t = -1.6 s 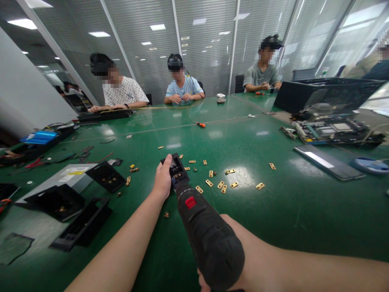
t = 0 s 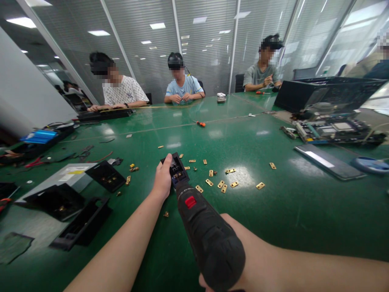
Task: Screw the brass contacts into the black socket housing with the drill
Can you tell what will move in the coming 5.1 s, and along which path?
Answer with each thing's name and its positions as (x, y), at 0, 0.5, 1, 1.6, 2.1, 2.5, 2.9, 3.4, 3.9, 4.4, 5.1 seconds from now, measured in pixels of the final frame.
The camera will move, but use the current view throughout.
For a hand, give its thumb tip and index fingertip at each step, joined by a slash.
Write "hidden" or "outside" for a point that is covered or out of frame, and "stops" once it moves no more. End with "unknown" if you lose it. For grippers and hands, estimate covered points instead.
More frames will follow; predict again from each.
right hand: (191, 258)/(195, 250) outside/(195, 254) outside/(198, 255) outside/(197, 253) outside/(203, 268) outside/(199, 260) outside/(197, 259) outside/(200, 263) outside/(196, 253) outside/(204, 256) (191, 290)/(203, 257)

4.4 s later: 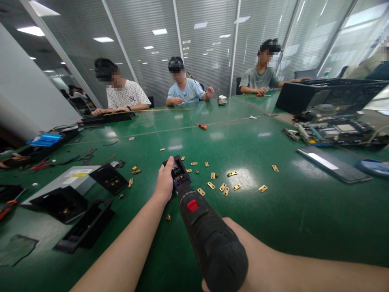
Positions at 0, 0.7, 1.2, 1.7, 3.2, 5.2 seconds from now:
right hand: outside/(207, 260) outside/(206, 261) outside/(199, 257) outside/(204, 267) outside/(200, 260) outside/(197, 252)

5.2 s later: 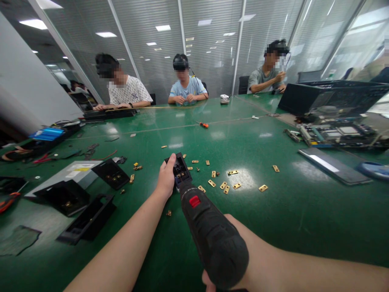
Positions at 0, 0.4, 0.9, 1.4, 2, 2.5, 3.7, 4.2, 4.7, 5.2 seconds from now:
right hand: outside/(197, 246) outside/(198, 243) outside/(199, 245) outside/(199, 252) outside/(197, 249) outside/(200, 250) outside/(194, 251) outside/(201, 267) outside/(207, 276) outside/(199, 268)

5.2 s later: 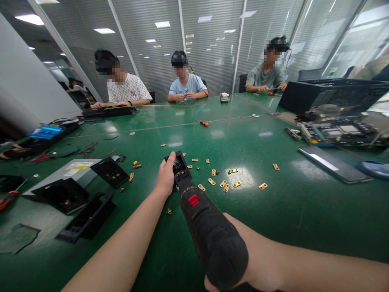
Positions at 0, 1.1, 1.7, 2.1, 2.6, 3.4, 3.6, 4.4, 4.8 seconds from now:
right hand: outside/(199, 266) outside/(212, 262) outside/(210, 259) outside/(210, 262) outside/(204, 264) outside/(212, 269) outside/(208, 264) outside/(206, 262) outside/(211, 265)

